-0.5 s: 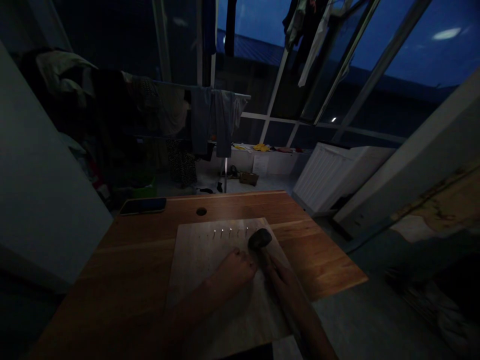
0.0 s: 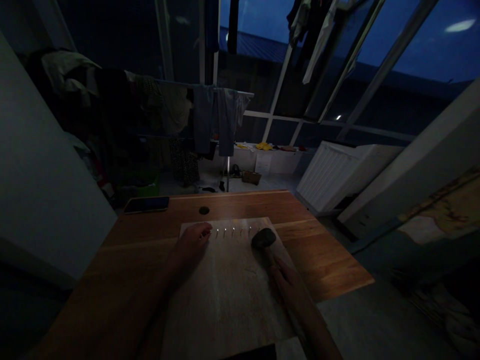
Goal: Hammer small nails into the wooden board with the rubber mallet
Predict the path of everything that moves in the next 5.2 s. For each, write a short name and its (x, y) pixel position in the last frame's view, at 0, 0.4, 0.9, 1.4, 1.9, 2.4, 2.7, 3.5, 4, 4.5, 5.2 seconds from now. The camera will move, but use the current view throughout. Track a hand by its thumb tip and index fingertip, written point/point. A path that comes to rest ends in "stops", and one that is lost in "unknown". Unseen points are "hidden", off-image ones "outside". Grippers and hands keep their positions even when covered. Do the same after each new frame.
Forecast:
rubber mallet: hidden hidden (259, 262) (247, 257) (235, 251) (230, 255) (252, 259) (271, 269) (272, 269) (246, 261) (226, 252)
left hand: (208, 234)/(214, 233) (204, 238)/(210, 239) (212, 234)/(214, 230) (211, 234)/(213, 229) (211, 233)/(214, 229) (212, 233)/(213, 231) (212, 233)/(212, 227) (226, 252)/(235, 254) (203, 235)/(206, 234) (203, 234)/(204, 227) (204, 234)/(206, 229)

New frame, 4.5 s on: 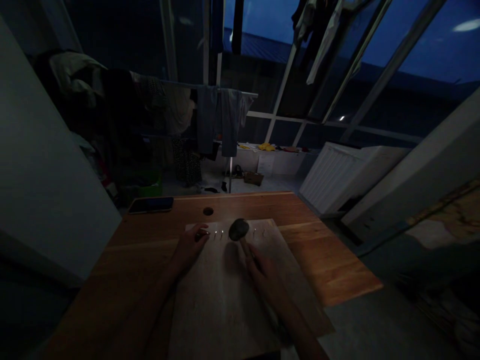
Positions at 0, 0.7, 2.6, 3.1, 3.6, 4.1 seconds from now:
rubber mallet: (253, 263) (233, 254) (282, 275) stops
wooden board: (240, 284) (240, 284) (239, 280) (296, 260) (290, 263) (247, 276)
small nail: (208, 235) (208, 235) (267, 227) stops
left hand: (208, 235)/(209, 228) (209, 235)/(211, 230) (188, 276)/(190, 266) (263, 273)/(265, 262) (249, 265)/(248, 261) (196, 262)/(197, 262)
right hand: (246, 256)/(241, 244) (225, 247)/(218, 237) (287, 297)/(282, 281) (355, 270)/(355, 267) (354, 282)/(348, 271) (313, 284)/(304, 272)

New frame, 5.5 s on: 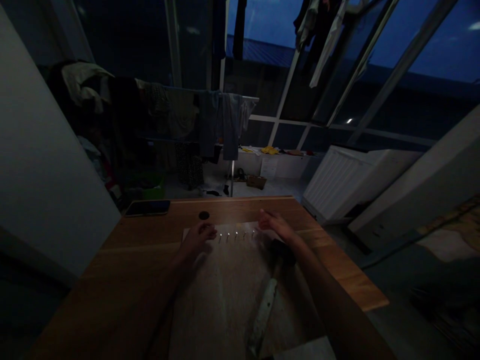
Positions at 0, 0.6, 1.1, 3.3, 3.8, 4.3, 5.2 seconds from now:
rubber mallet: (271, 286) (271, 286) (271, 286) (271, 286) (271, 286) (271, 286) (281, 292)
wooden board: (240, 286) (240, 286) (240, 286) (163, 277) (182, 281) (214, 287) (210, 278)
bunch of small nails: hidden hidden hidden (149, 255) (149, 255) (149, 255) (240, 269)
right hand: (258, 211)/(256, 218) (247, 228)/(243, 221) (238, 232)/(232, 235) (227, 309)/(219, 287) (250, 301)/(242, 291) (267, 287)/(263, 273) (269, 279)/(273, 265)

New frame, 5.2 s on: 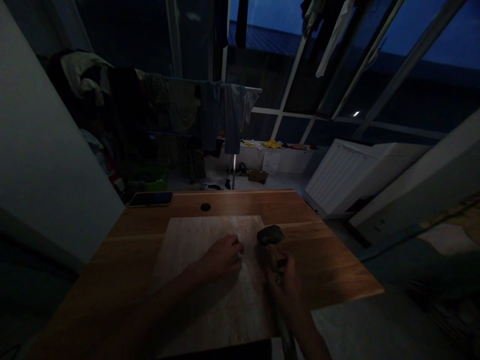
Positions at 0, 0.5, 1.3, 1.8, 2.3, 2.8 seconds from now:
rubber mallet: (278, 278) (272, 279) (271, 270) (271, 269) (272, 269) (268, 270)
left hand: (237, 263)/(241, 258) (236, 269)/(238, 266) (242, 224)/(244, 224) (243, 224)/(245, 225) (247, 224)/(249, 224) (248, 222)/(251, 217)
right hand: (268, 268)/(272, 255) (264, 268)/(262, 259) (262, 258)/(259, 250) (262, 258)/(259, 250) (261, 258)/(260, 250) (259, 248)/(260, 248)

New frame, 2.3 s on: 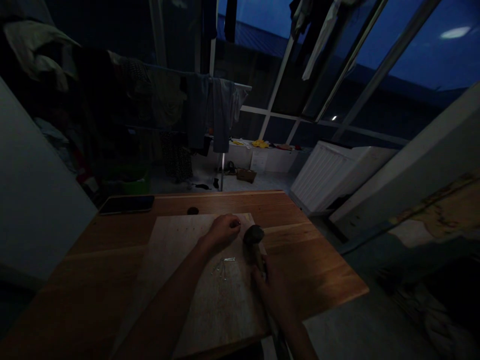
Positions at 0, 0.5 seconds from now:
right hand: (254, 265)/(252, 256) (252, 255)/(251, 254)

